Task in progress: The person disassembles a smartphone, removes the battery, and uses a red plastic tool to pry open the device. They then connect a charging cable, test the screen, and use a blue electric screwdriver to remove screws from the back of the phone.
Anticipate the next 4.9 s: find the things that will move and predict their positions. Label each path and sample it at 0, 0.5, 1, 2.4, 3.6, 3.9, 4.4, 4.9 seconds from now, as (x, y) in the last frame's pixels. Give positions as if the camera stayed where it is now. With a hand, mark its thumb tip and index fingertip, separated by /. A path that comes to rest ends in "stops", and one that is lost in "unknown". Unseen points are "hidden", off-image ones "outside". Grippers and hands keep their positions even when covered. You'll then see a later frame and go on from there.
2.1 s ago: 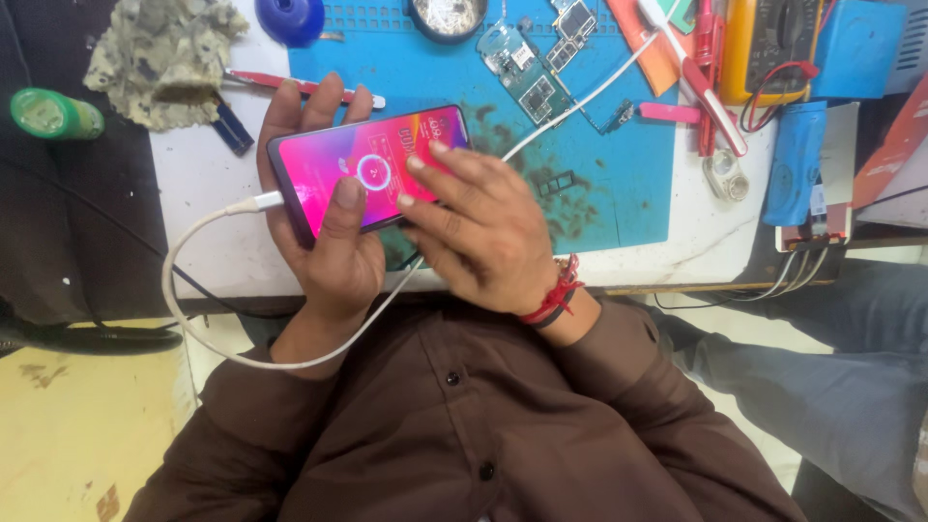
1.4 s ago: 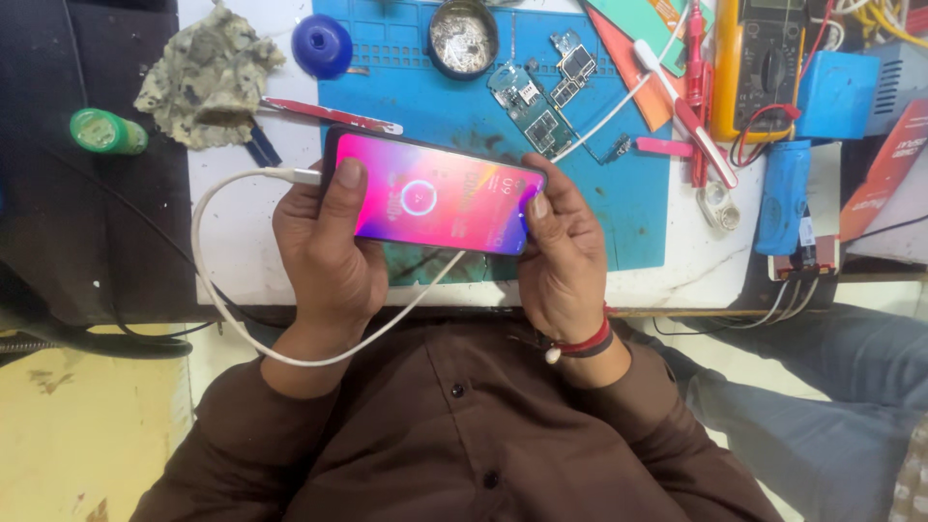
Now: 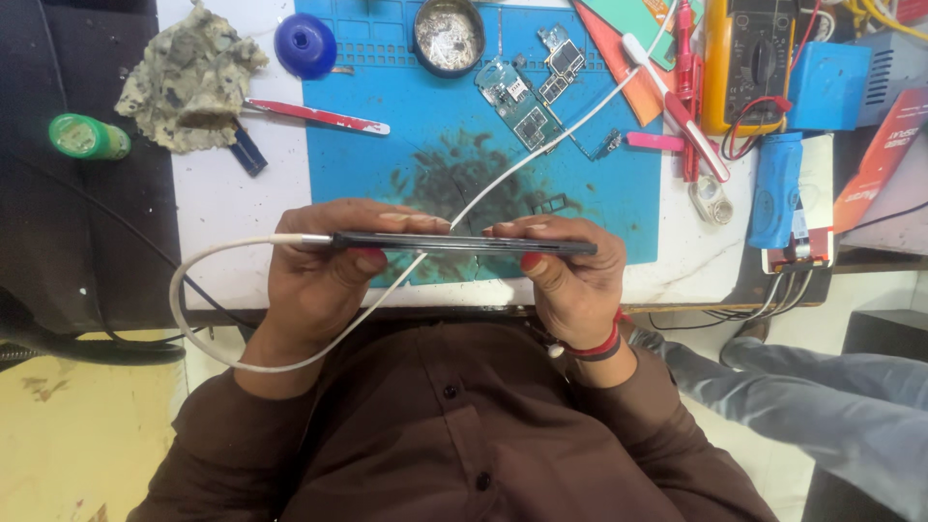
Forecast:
black smartphone: (464, 244) (534, 237) (447, 107) (459, 154) (378, 215) (362, 215) (387, 207) (387, 214)
white charging cable: (297, 365) (337, 308) (387, 384) (387, 367) (403, 159) (381, 139) (405, 180) (400, 175)
pink utility knife: (654, 141) (654, 141) (654, 141) (654, 141) (654, 141) (654, 141) (634, 154) (626, 177)
left hand: (373, 265)/(397, 233) (244, 138)/(242, 89) (431, 159)/(452, 145) (433, 206)/(411, 154) (369, 219)/(357, 172) (353, 221)/(340, 186) (383, 198)/(372, 165) (385, 203)/(372, 171)
right hand: (531, 265)/(532, 236) (601, 229)/(606, 196) (486, 159)/(481, 111) (484, 200)/(476, 170) (425, 289)/(431, 237) (458, 161)/(463, 130) (640, 163)/(645, 141) (663, 154)/(652, 115)

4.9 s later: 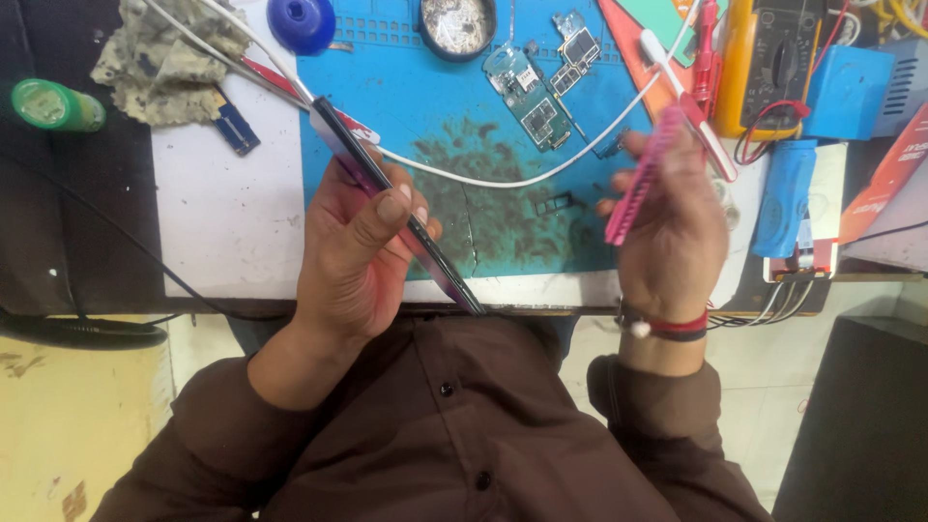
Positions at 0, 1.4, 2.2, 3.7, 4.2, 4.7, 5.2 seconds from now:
black smartphone: (397, 206) (410, 217) (403, 215) (413, 229) stops
white charging cable: (413, 164) (412, 156) (411, 155) (408, 155) (407, 154) (403, 149) (401, 146)
pink utility knife: (645, 174) (605, 269) (612, 72) stops
red utility knife: (703, 84) (703, 84) (703, 84) (619, 291) (584, 312) (577, 324) (576, 328)
left hand: (397, 194)/(383, 158) (421, 217)/(399, 173) (409, 213)/(383, 164) (426, 239)/(392, 169) (437, 249)/(393, 182) (445, 254)/(384, 186) (439, 254)/(387, 192)
right hand: (688, 153)/(677, 110) (602, 262)/(595, 258) (726, 125)/(734, 140) (530, 292)/(534, 260) (487, 295)/(501, 282) (482, 289)/(496, 284) (482, 292)/(505, 291)

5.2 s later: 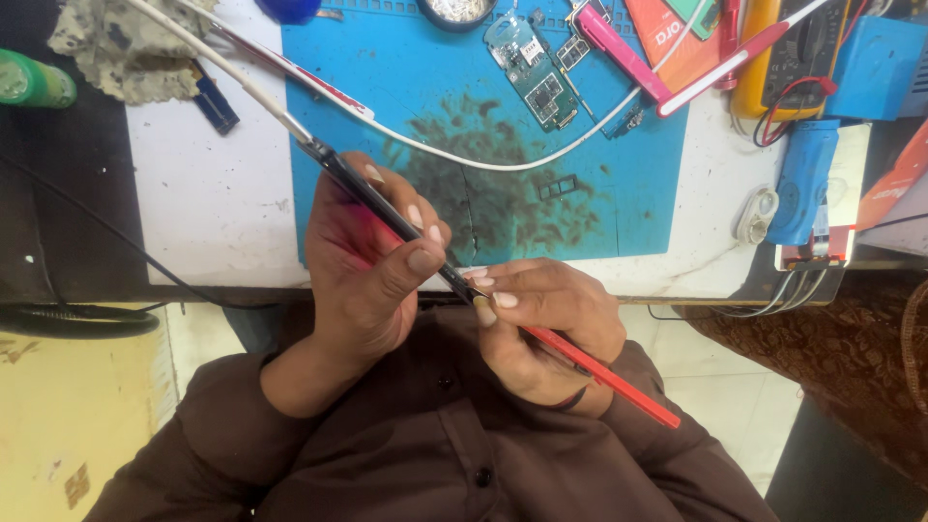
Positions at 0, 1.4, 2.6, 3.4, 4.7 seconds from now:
red utility knife: (583, 361) (569, 367) (586, 337) (594, 345) (599, 305)
left hand: (434, 254)/(377, 185) (440, 244)/(367, 189) (438, 249)/(376, 183) (448, 264)/(381, 193) (450, 270)/(387, 192)
right hand: (480, 292)/(504, 295) (488, 289)/(507, 296) (503, 290)/(524, 289) (498, 293)/(523, 292) (509, 302)/(525, 286)

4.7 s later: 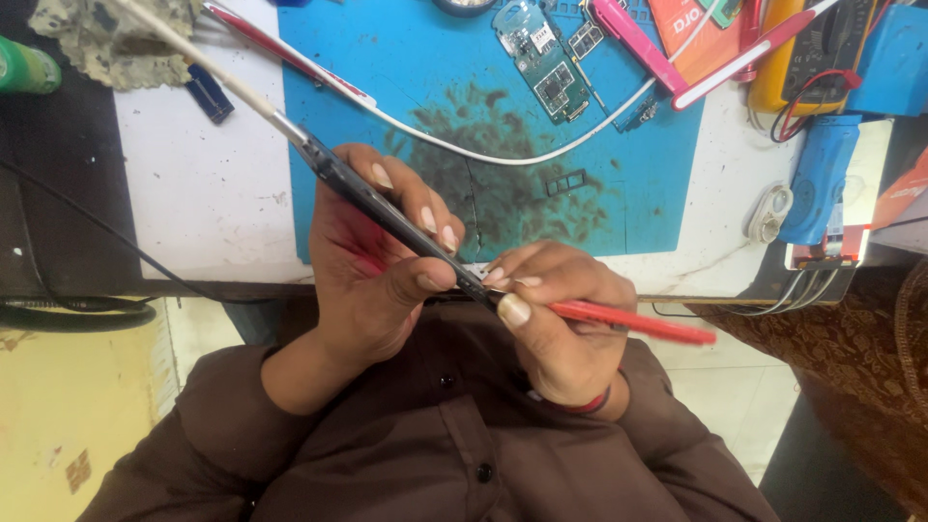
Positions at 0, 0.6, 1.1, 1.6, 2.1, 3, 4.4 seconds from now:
black smartphone: (403, 228) (393, 215) (375, 208) (391, 220) (400, 226) (410, 228) (409, 229)
red utility knife: (606, 315) (595, 356) (555, 382) (594, 358) (592, 368) (597, 352) (585, 380)
left hand: (450, 277)/(384, 193) (445, 257)/(374, 186) (441, 244)/(361, 175) (444, 258)/(371, 185) (450, 276)/(382, 196) (457, 279)/(393, 197) (461, 281)/(394, 202)
right hand: (511, 307)/(528, 292) (495, 294)/(524, 294) (478, 289)/(493, 290) (504, 274)/(537, 276) (487, 304)/(517, 299) (501, 299)/(531, 291) (491, 303)/(520, 309)

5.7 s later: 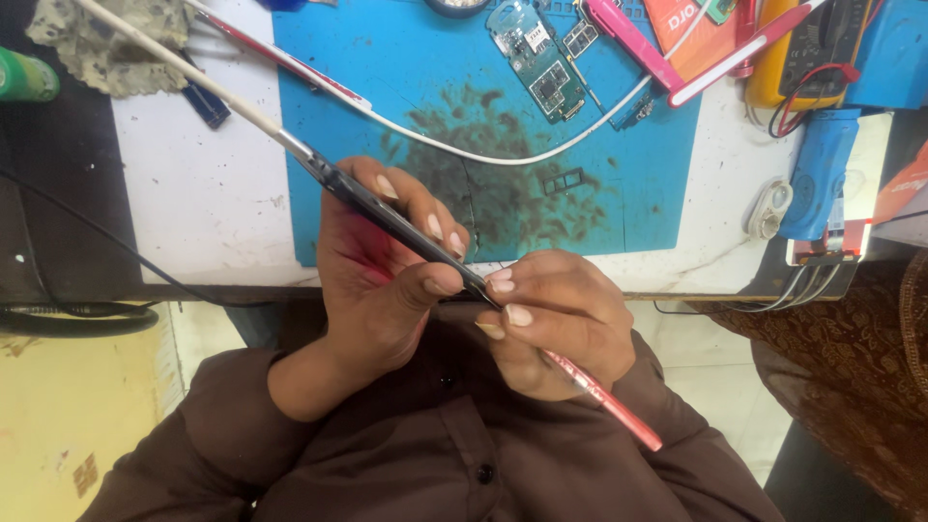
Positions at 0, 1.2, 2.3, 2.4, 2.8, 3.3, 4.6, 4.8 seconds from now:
black smartphone: (405, 231) (402, 231) (404, 234) (407, 234) (407, 234) (420, 235) (594, 217) (545, 212)
white charging cable: (397, 128) (396, 127) (397, 125) (396, 123) (397, 124) (399, 131) (371, 166) (335, 380)
red utility knife: (580, 377) (579, 377) (587, 373) (594, 370) (595, 374) (660, 163) hidden hidden
left hand: (454, 281)/(387, 203) (458, 286)/(390, 205) (460, 291)/(391, 204) (461, 293)/(392, 206) (465, 288)/(393, 203) (443, 262)/(385, 194) (434, 346)/(397, 264) (533, 289)/(544, 258)
right hand: (480, 312)/(514, 314) (478, 313)/(511, 313) (482, 324)/(515, 320) (492, 318)/(523, 316) (492, 318)/(519, 317) (717, 170)/(606, 109) (659, 233)/(656, 190) (583, 188)/(574, 120)

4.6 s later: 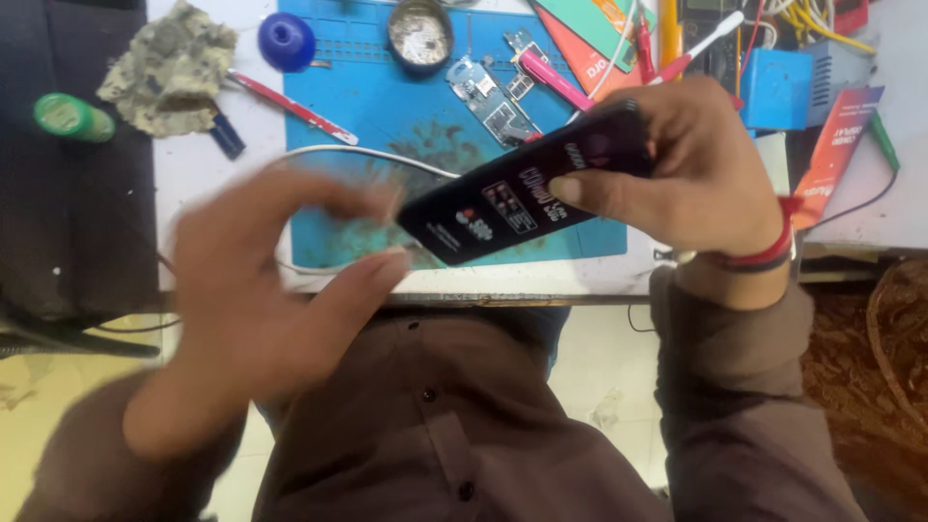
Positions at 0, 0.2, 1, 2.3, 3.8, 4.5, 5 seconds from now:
black smartphone: (522, 186) (483, 176) (325, 136) (360, 175) (365, 183) (352, 168) (402, 182)
white charging cable: (355, 151) (324, 318) (326, 323) (329, 300) (320, 299) (314, 299) (244, 241)
left hand: (400, 250)/(372, 196) (479, 233)/(491, 226) (341, 197)/(396, 134) (255, 106)/(368, 100) (273, 113)/(380, 144) (259, 100)/(383, 103) (331, 133)/(445, 162)
right hand: (569, 192)/(562, 161) (504, 151)/(493, 107) (464, 200)/(459, 180) (417, 224)/(407, 205) (429, 207)/(417, 227) (433, 215)/(439, 190) (454, 227)/(463, 139)

